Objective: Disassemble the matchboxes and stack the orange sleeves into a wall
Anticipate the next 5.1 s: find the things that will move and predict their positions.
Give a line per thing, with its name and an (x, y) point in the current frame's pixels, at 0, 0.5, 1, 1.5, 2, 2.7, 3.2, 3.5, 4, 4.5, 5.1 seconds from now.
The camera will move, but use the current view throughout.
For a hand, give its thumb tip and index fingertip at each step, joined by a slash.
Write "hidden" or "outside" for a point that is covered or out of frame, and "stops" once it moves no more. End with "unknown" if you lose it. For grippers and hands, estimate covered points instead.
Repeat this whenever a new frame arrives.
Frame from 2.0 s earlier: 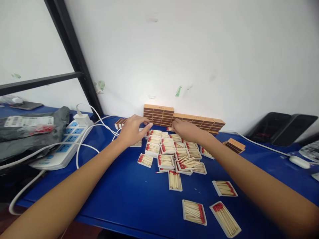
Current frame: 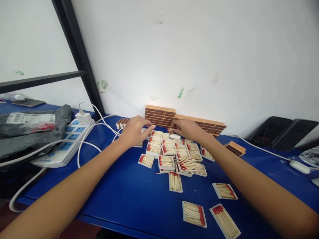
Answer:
white matchbox tray: (175, 136) (175, 136) (175, 136) (174, 136) (174, 135) (175, 131) (173, 130) (174, 129) hidden hidden hidden
right hand: (173, 130)/(173, 129) (176, 133)/(175, 133) (173, 133)/(176, 137) (174, 138)/(177, 137) (173, 139)/(176, 136) (172, 134)/(173, 130) (173, 134)/(171, 128) (174, 133)/(172, 128) unknown

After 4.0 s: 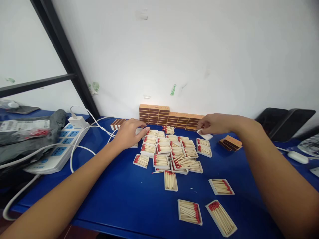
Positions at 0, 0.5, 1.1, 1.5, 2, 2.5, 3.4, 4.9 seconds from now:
left hand: (148, 129)/(147, 129) (151, 130)/(151, 128) (151, 131)/(151, 129) (152, 131)/(152, 129) (152, 131)/(152, 129) (152, 131)/(152, 130) (152, 131)/(152, 129) (161, 127)/(159, 130)

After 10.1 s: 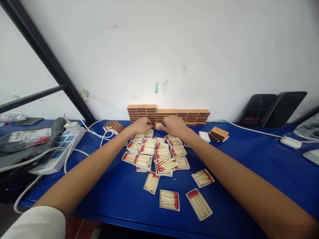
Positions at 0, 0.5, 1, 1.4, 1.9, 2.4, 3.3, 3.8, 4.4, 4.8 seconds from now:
right hand: (159, 127)/(165, 125) (163, 130)/(166, 131) (161, 129)/(162, 130) (160, 130)/(157, 129) (159, 129)/(160, 130) (165, 129)/(167, 133) (161, 130)/(163, 131) (159, 128)/(162, 129) (165, 127)/(165, 129) (163, 121)/(162, 123)

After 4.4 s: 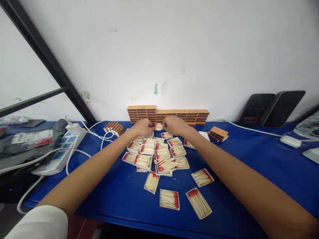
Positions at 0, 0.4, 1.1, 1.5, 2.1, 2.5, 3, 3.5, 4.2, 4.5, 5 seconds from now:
right hand: (165, 128)/(165, 129) (163, 122)/(161, 124) (163, 124)/(163, 125) (163, 124)/(163, 126) (169, 126)/(168, 127) (164, 125)/(165, 127) (165, 125)/(165, 127) (165, 125)/(165, 127) (165, 129)/(163, 129) stops

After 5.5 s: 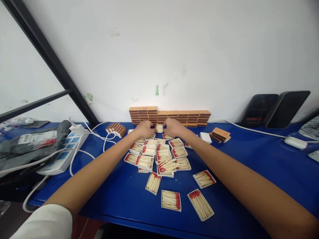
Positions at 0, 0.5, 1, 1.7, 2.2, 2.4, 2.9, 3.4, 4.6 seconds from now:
white matchbox tray: (167, 136) (167, 136) (167, 136) (166, 134) (160, 133) (159, 131) (159, 132) (159, 129) (167, 118)
left hand: (155, 131)/(152, 133) (155, 130)/(152, 133) (155, 129)/(153, 132) (151, 119)/(152, 119) (156, 135)/(156, 133) (153, 136)/(156, 133) (156, 137)/(153, 134) (155, 130)/(152, 130) (158, 133)/(159, 122)
right hand: (166, 131)/(164, 130) (165, 131)/(164, 130) (166, 131)/(164, 130) (167, 140)/(165, 134) (160, 136)/(161, 135) (160, 136)/(160, 134) (159, 137)/(164, 137) (159, 129)/(159, 126) (166, 122)/(168, 117)

